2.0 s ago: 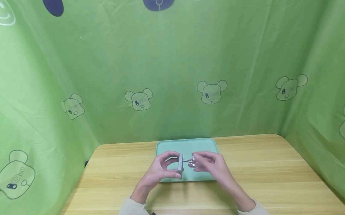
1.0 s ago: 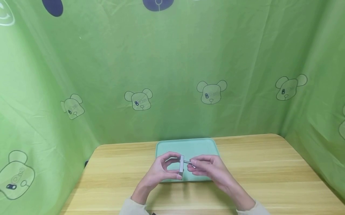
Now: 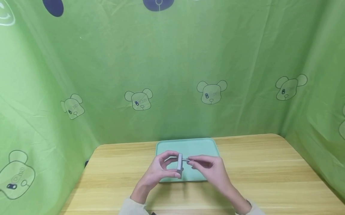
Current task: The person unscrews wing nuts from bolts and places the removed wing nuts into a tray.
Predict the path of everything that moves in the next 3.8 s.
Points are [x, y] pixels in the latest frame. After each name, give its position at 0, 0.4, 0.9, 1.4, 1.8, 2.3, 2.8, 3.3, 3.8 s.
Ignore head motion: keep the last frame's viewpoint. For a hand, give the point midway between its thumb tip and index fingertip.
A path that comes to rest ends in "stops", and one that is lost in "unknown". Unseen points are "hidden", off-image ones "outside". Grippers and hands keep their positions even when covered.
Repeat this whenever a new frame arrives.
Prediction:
right hand: [198, 160] [198, 162] [198, 163] [202, 152] [203, 153] [202, 158] [201, 160] stops

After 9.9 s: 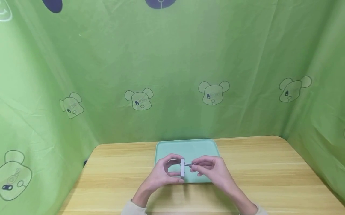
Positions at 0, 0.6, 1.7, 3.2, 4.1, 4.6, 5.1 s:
right hand: [200, 164] [199, 164] [203, 156] [200, 164] [199, 166] [201, 162] [204, 156]

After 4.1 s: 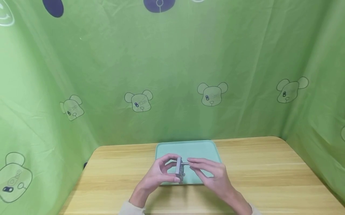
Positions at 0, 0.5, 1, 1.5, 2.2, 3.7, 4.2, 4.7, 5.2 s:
right hand: [198, 166] [200, 162] [203, 156] [200, 163] [199, 163] [200, 162] [203, 159] [201, 165] [201, 164]

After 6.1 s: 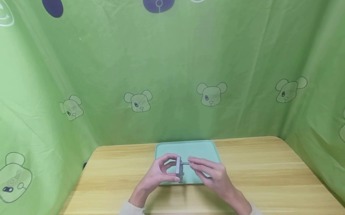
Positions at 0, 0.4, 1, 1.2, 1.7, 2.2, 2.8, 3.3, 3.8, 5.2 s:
gray metal block with bolt: [180, 168] [179, 168] [179, 168] [180, 168] [181, 169] [180, 168] [178, 167] [179, 167] [183, 177] [190, 196]
silver wing nut: [191, 163] [192, 163] [193, 164] [194, 166] [194, 167] [192, 165] [190, 162] [194, 159] [199, 161] [198, 160]
left hand: [188, 167] [188, 167] [188, 168] [189, 169] [190, 170] [189, 169] [187, 167] [188, 166] [191, 176] [197, 195]
right hand: [199, 166] [197, 165] [201, 158] [200, 161] [200, 164] [199, 164] [199, 165] [202, 159] stops

